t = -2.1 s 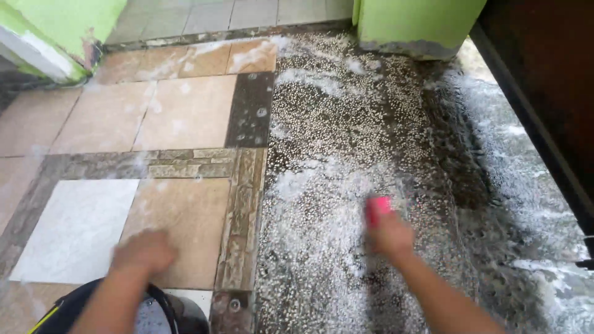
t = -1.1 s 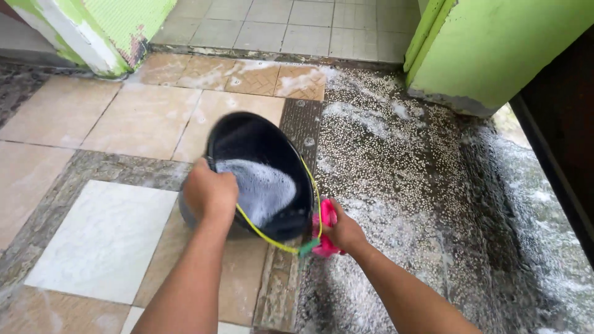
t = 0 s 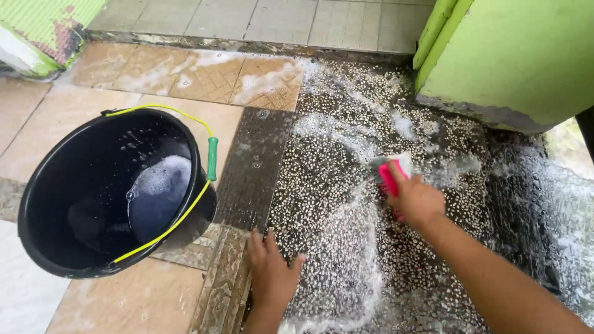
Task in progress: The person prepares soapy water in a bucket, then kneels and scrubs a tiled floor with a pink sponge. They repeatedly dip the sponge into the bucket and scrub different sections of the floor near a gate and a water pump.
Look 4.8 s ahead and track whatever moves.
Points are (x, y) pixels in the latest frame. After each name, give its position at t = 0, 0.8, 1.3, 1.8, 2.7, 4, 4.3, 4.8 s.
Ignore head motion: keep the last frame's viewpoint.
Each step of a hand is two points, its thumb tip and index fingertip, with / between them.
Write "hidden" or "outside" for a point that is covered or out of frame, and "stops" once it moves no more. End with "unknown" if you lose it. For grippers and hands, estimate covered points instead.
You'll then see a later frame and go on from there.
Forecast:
pink scrub brush: (392, 180) (358, 217) (360, 201) (348, 157) (299, 178) (281, 324) (282, 330) outside
left hand: (297, 250)/(264, 227) (333, 281)/(290, 228) (334, 274)/(295, 224) (338, 285)/(299, 229) (264, 287)/(217, 251) (239, 265)/(216, 244) (246, 266)/(216, 243) (247, 266)/(215, 243)
right hand: (384, 198)/(379, 168) (372, 214)/(344, 207) (351, 219)/(336, 189) (350, 170)/(341, 144) (306, 188)/(294, 165) outside/(261, 323) outside/(265, 318) outside

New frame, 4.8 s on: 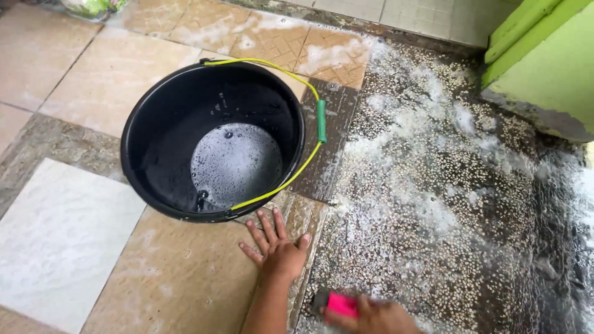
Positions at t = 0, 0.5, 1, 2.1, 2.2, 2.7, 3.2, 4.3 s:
pink scrub brush: (340, 305) (368, 270) (422, 313) (528, 291) (541, 261) (564, 267) (574, 320) (504, 164)
left hand: (305, 233)/(272, 209) (303, 233)/(270, 211) (393, 263)/(355, 219) (460, 295)/(430, 225) (459, 299)/(429, 227) (439, 299)/(413, 227) (472, 286)/(453, 217) (505, 270)/(480, 208)
right hand: outside/(324, 313) (385, 277)/(372, 267) outside/(425, 316) (526, 298)/(535, 270) (530, 260)/(553, 237) (560, 255)/(571, 259) (570, 306)/outside (495, 170)/(513, 155)

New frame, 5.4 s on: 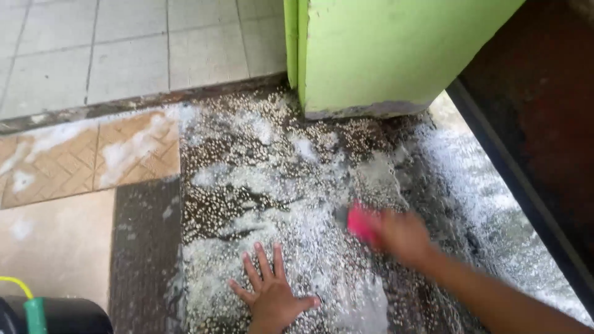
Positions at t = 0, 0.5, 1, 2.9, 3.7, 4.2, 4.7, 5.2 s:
pink scrub brush: (362, 223) (404, 245) (427, 296) (206, 172) (213, 104) (241, 109) (264, 172) (350, 218)
left hand: (320, 303)/(273, 243) (320, 302)/(271, 243) (324, 303)/(272, 261) (203, 302)/(198, 295) (257, 242)/(203, 221) (267, 243)/(205, 226) (266, 241)/(200, 216) (264, 240)/(211, 203)
right hand: (378, 237)/(375, 222) (408, 256)/(403, 240) (432, 301)/(425, 266) (215, 178)/(186, 168) (221, 121)/(200, 94) (239, 127)/(235, 94) (267, 188)/(271, 174) (353, 241)/(341, 200)

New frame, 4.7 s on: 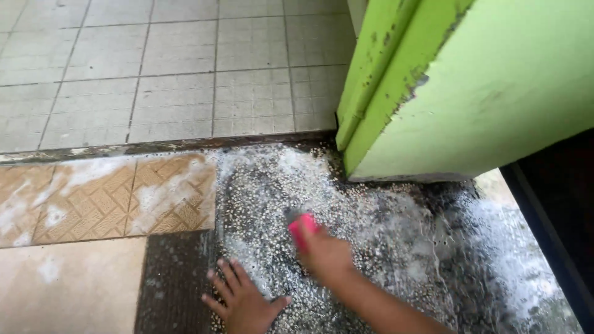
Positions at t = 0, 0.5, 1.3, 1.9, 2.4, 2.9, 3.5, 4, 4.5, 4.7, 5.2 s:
pink scrub brush: (303, 230) (389, 293) (293, 282) (282, 278) (279, 288) (264, 302) (233, 201) (234, 217) (250, 168) (218, 160) (314, 191)
left hand: (293, 297)/(229, 262) (294, 301)/(243, 253) (244, 291)/(209, 266) (244, 294)/(208, 271) (240, 299)/(204, 277) (214, 295)/(204, 269) (195, 297)/(190, 273) (192, 305)/(191, 278) (258, 282)/(208, 244) (261, 281)/(211, 247) (268, 284)/(213, 249)
right hand: (304, 249)/(309, 233) (390, 319)/(381, 272) (310, 301)/(297, 278) (295, 289)/(264, 273) (299, 301)/(263, 294) (283, 314)/(275, 289) (243, 218)/(216, 187) (233, 226)/(222, 211) (241, 179)/(240, 153) (224, 170)/(218, 161) (322, 213)/(324, 176)

